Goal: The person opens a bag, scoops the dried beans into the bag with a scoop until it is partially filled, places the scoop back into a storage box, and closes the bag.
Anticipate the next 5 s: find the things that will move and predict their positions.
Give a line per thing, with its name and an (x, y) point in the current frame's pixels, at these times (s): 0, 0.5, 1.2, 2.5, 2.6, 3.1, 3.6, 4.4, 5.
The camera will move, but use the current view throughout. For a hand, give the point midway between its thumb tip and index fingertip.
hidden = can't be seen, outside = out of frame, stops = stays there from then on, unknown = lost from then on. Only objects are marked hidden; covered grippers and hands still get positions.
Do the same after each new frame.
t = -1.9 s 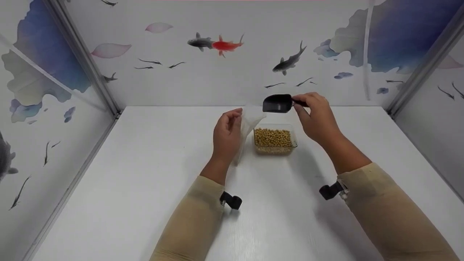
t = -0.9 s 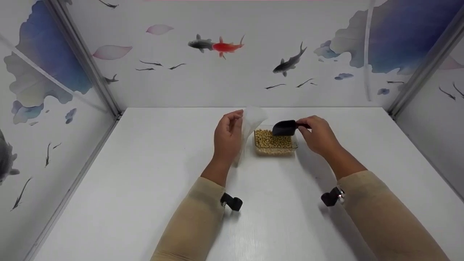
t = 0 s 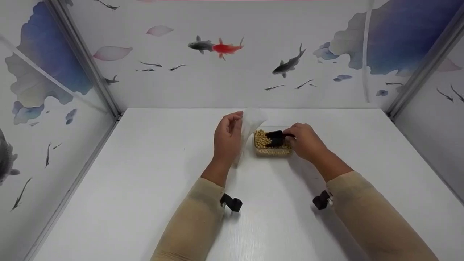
black plastic scoop: (276, 138) (273, 139) (271, 138) (283, 112) (284, 109) (275, 112) (274, 111) (284, 111) (287, 134)
right hand: (288, 137) (283, 138) (284, 135) (301, 115) (301, 113) (292, 111) (290, 109) (301, 112) (303, 133)

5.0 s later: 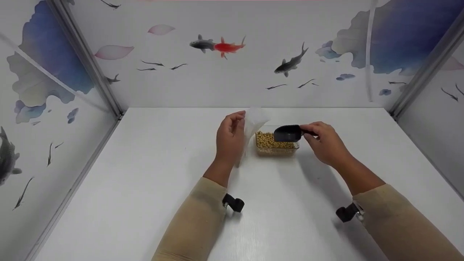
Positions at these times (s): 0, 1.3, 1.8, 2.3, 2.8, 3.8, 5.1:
black plastic scoop: (289, 133) (277, 141) (275, 140) (274, 140) (279, 133) (285, 106) (278, 107)
right hand: (305, 132) (288, 139) (285, 139) (288, 138) (297, 133) (302, 108) (295, 106)

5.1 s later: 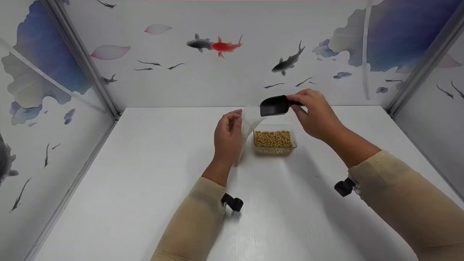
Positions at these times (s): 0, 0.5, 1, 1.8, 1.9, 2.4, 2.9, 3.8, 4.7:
black plastic scoop: (276, 106) (285, 115) (284, 133) (270, 137) (270, 137) (270, 138) (272, 133) (277, 120) (274, 110)
right hand: (293, 104) (301, 114) (297, 129) (281, 134) (280, 135) (281, 135) (286, 132) (294, 121) (293, 109)

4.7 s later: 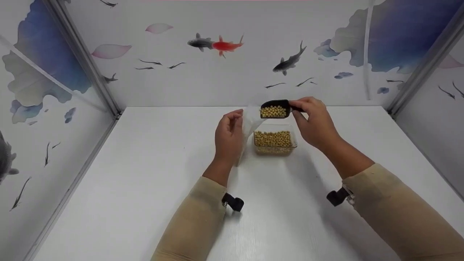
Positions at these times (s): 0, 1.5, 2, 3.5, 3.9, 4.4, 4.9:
black plastic scoop: (276, 109) (287, 110) (287, 134) (273, 140) (273, 141) (272, 140) (275, 135)
right hand: (294, 109) (304, 110) (302, 132) (284, 140) (283, 140) (285, 139) (292, 135)

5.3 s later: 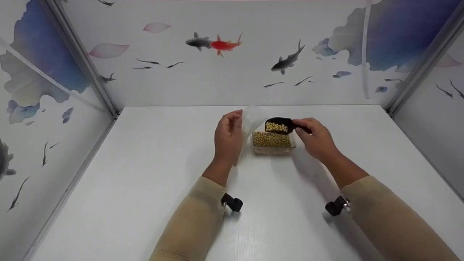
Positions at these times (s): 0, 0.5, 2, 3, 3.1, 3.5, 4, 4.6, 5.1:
black plastic scoop: (279, 126) (282, 111) (285, 107) (283, 130) (282, 131) (276, 135) (271, 136) (268, 137) (268, 133)
right hand: (297, 126) (301, 112) (301, 105) (296, 127) (295, 128) (289, 132) (282, 133) stops

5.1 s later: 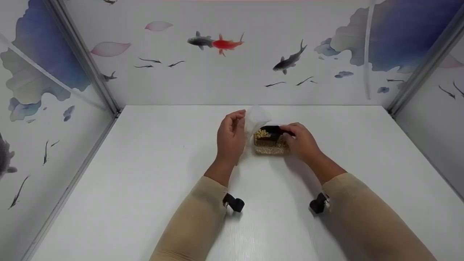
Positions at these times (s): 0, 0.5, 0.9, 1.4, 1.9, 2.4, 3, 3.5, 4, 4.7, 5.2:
black plastic scoop: (270, 133) (277, 127) (282, 121) (287, 108) (277, 111) (277, 111) (279, 111) (294, 117) (290, 135) (282, 140) (274, 141)
right hand: (284, 132) (294, 128) (299, 122) (305, 110) (296, 110) (294, 110) (298, 110) (311, 118) (305, 133) (293, 138) (285, 139)

